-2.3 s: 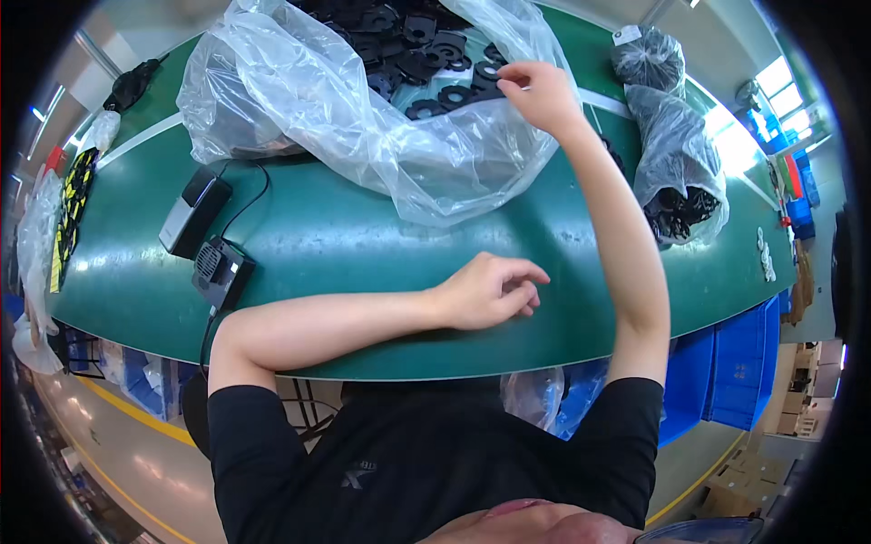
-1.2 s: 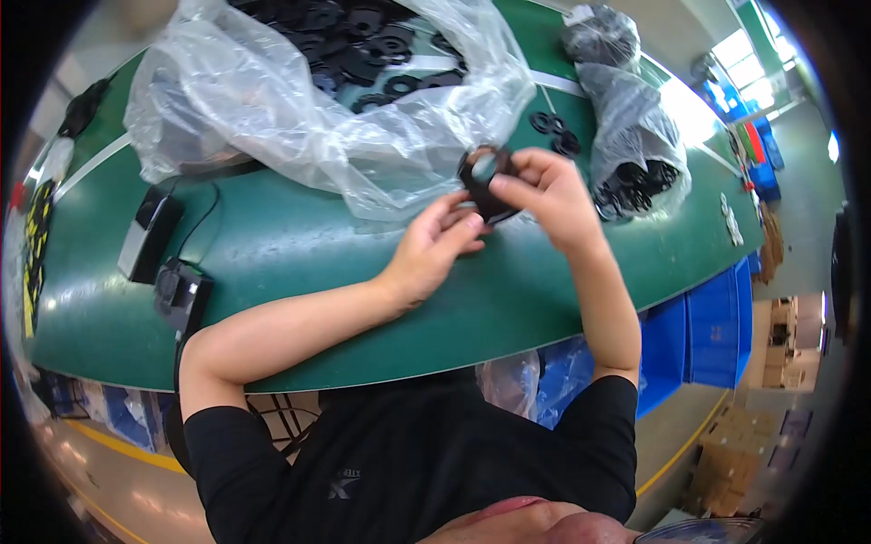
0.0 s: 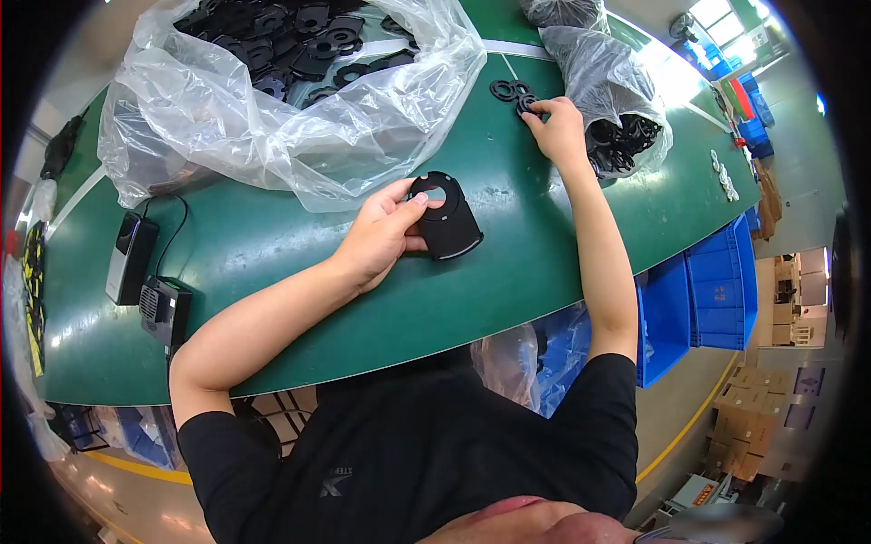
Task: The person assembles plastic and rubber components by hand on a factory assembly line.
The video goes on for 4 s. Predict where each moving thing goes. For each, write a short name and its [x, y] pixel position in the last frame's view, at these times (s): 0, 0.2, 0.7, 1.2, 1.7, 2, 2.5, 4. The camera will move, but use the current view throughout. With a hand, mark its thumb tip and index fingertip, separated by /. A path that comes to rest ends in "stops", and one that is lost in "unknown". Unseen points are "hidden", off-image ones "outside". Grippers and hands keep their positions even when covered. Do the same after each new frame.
black plastic plate with round hole: [445, 216] [444, 215] [449, 213] [443, 227] [445, 236] [447, 234] [445, 232] [449, 222]
black plastic disc ring: [527, 105] [526, 105] [519, 111] [447, 207] [446, 217] [448, 215] [447, 213] [445, 204]
thin black rubber ring: hidden hidden hidden hidden hidden hidden [620, 156] [484, 202]
left hand: [426, 192]/[440, 186] [424, 192]/[428, 180] [431, 194]/[437, 177] [432, 199]/[449, 189] [436, 212]/[451, 201] [437, 208]/[450, 199] [436, 208]/[450, 200] [428, 203]/[447, 190]
right hand: [528, 113]/[535, 106] [524, 115]/[531, 107] [529, 120]/[531, 116] [456, 231]/[453, 210] [472, 204]/[470, 197] [595, 169]/[601, 167] [618, 153]/[618, 151] [485, 222]/[495, 175]

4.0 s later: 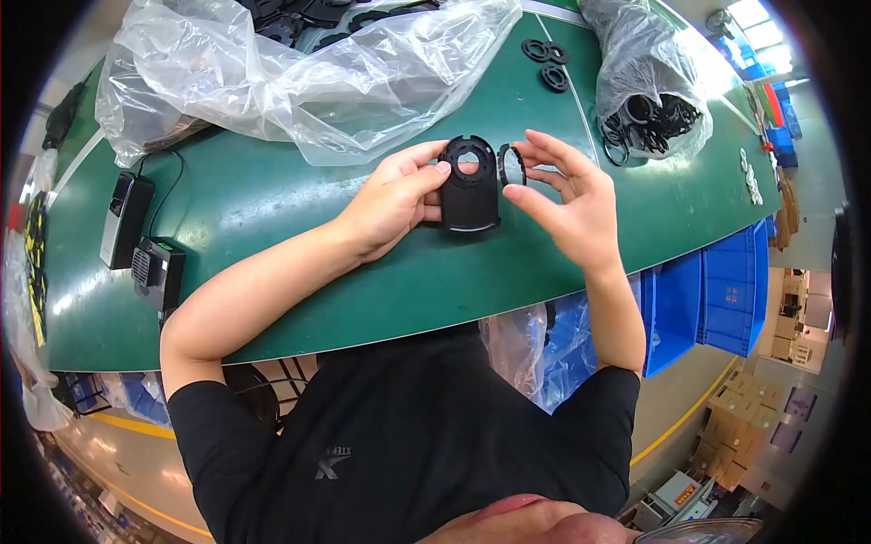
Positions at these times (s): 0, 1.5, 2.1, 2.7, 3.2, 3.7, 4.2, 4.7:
black plastic plate with round hole: [470, 185] [468, 208] [471, 216] [470, 218] [469, 226] [473, 198] [469, 187] [471, 185]
black plastic disc ring: [468, 165] [480, 186] [482, 194] [482, 196] [480, 203] [480, 174] [472, 162] [473, 163]
thin black rubber ring: [512, 166] [479, 182] [482, 190] [482, 192] [480, 199] [477, 173] [471, 163] [473, 164]
left hand: [449, 161]/[471, 150] [463, 174]/[478, 175] [464, 179]/[477, 189] [468, 178]/[483, 185] [466, 182]/[478, 185] [469, 186]/[478, 165] [465, 184]/[472, 167] [462, 184]/[470, 160]
right hand: [511, 189]/[526, 138] [480, 160]/[474, 157] [477, 166]/[471, 166] [479, 170]/[468, 167] [476, 176]/[469, 172] [491, 159]/[485, 141] [483, 182]/[493, 140] [490, 185]/[500, 166]

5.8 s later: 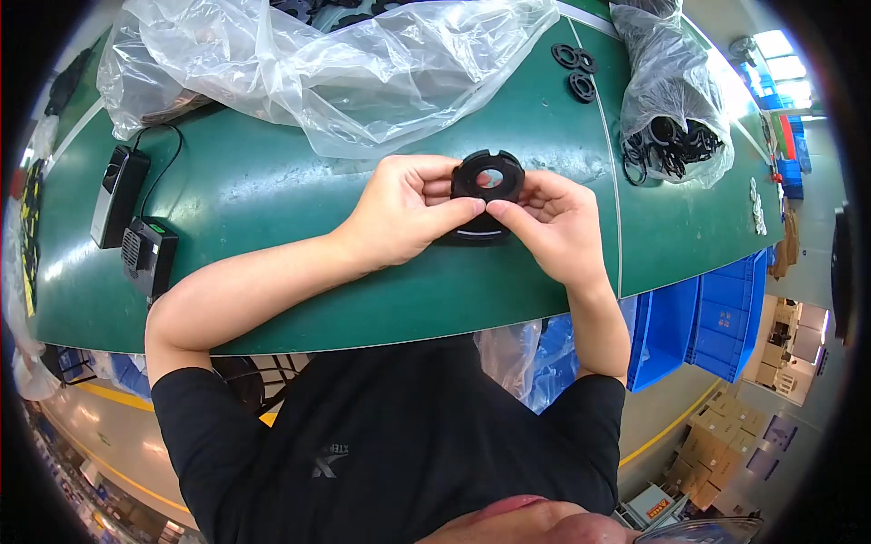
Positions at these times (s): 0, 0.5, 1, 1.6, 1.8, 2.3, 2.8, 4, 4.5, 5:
black plastic plate with round hole: [485, 199] [487, 206] [474, 214] [470, 227] [470, 238] [495, 204] [498, 203] [502, 206] [495, 234] [527, 235]
black plastic disc ring: [489, 178] [489, 184] [475, 186] [486, 183] [489, 183] [498, 181] [501, 180] [502, 181] [495, 211] [530, 213]
thin black rubber ring: [489, 178] [487, 183] [475, 182] [486, 180] [489, 179] [498, 178] [501, 177] [503, 179] [495, 208] [530, 211]
left hand: [480, 205]/[490, 178] [482, 210]/[493, 160] [489, 193]/[499, 172] [482, 184]/[488, 183] [478, 184]/[486, 184] [485, 180]/[501, 184] [490, 188]/[505, 181] [486, 189]/[502, 185] [490, 186]/[502, 208] [475, 169]/[500, 181]
right hand: [496, 203]/[498, 176] [518, 183]/[514, 166] [505, 196]/[506, 180] [496, 194]/[492, 188] [492, 195]/[484, 192] [526, 165]/[514, 163] [525, 170]/[516, 157] [509, 186]/[499, 165] [512, 179]/[496, 187] [554, 228]/[543, 198]

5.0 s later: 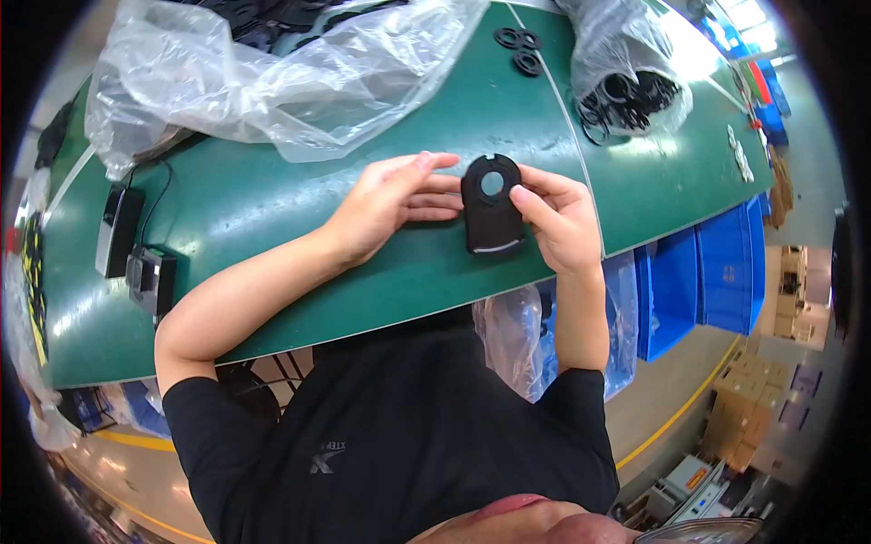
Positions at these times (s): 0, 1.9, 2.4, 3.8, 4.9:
black plastic plate with round hole: hidden outside outside [439, 168] [451, 192]
black plastic disc ring: [527, 63] hidden hidden [527, 61] [452, 171]
left hand: [426, 150]/[457, 160] [471, 203]/[489, 200] [467, 204]/[482, 205] [418, 142]/[438, 143] [445, 168]/[463, 157]
right hand: [516, 193]/[502, 168] outside outside [533, 61]/[538, 55] [476, 154]/[475, 142]

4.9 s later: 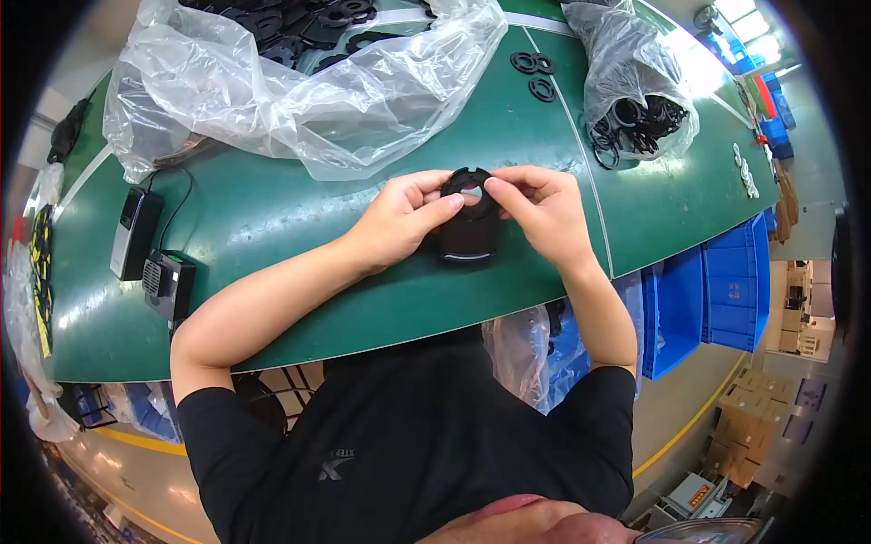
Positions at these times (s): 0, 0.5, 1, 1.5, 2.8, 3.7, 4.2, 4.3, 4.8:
black plastic plate with round hole: [468, 216] [465, 210] [462, 207] [459, 200] [468, 201] [468, 224] [468, 232] [467, 233] [466, 204]
black plastic disc ring: [471, 197] [462, 190] [457, 186] [454, 179] [468, 181] [476, 202] [477, 212] [477, 212] [468, 183]
thin black rubber ring: hidden hidden [601, 156] [509, 192] [466, 178] [475, 198] [477, 208] [477, 208] [468, 183]
left hand: [464, 194]/[480, 182] [447, 184]/[464, 183] [444, 179]/[463, 181] [440, 172]/[457, 169] [449, 183]/[472, 175] [461, 201]/[476, 196] [459, 202]/[477, 204] [459, 202]/[476, 207] [461, 199]/[467, 179]
right hand: [493, 180]/[491, 168] [598, 160]/[603, 154] [620, 152]/[615, 141] [532, 200]/[538, 175] [473, 205]/[481, 147] [478, 180]/[472, 171] [473, 188]/[466, 182] [473, 187]/[466, 181] [481, 202]/[486, 156]

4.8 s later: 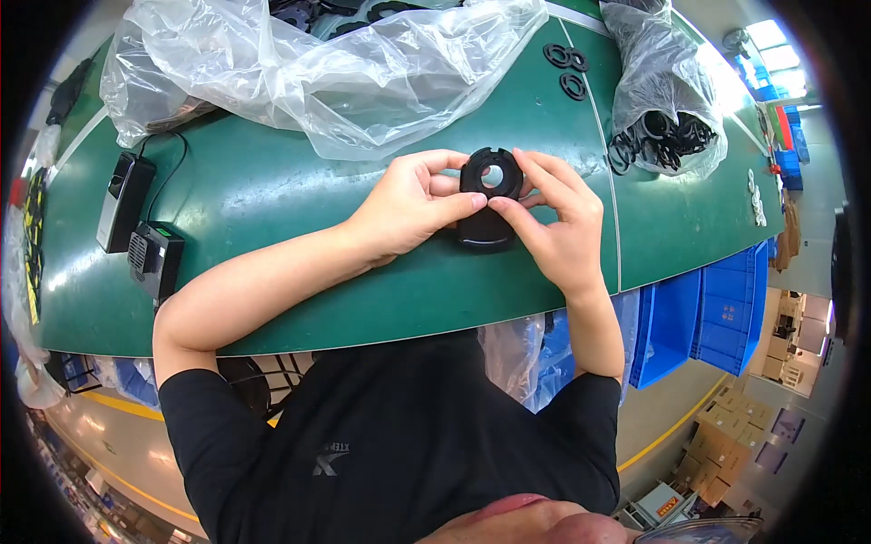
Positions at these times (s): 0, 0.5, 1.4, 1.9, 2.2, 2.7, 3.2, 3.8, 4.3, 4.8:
left hand: [483, 194]/[489, 172] [478, 199]/[491, 175] [476, 205]/[486, 182] [476, 208]/[487, 183] [476, 206]/[486, 183] [475, 207]/[485, 186] [473, 199]/[481, 172] [475, 208]/[487, 182] stops
right hand: [502, 199]/[514, 151] [502, 199]/[517, 159] [499, 204]/[515, 187] [497, 210]/[501, 194] [502, 206]/[508, 191] [494, 209]/[498, 179] [502, 200]/[515, 166] [497, 212]/[497, 198] [502, 205]/[511, 189] [499, 205]/[505, 178]

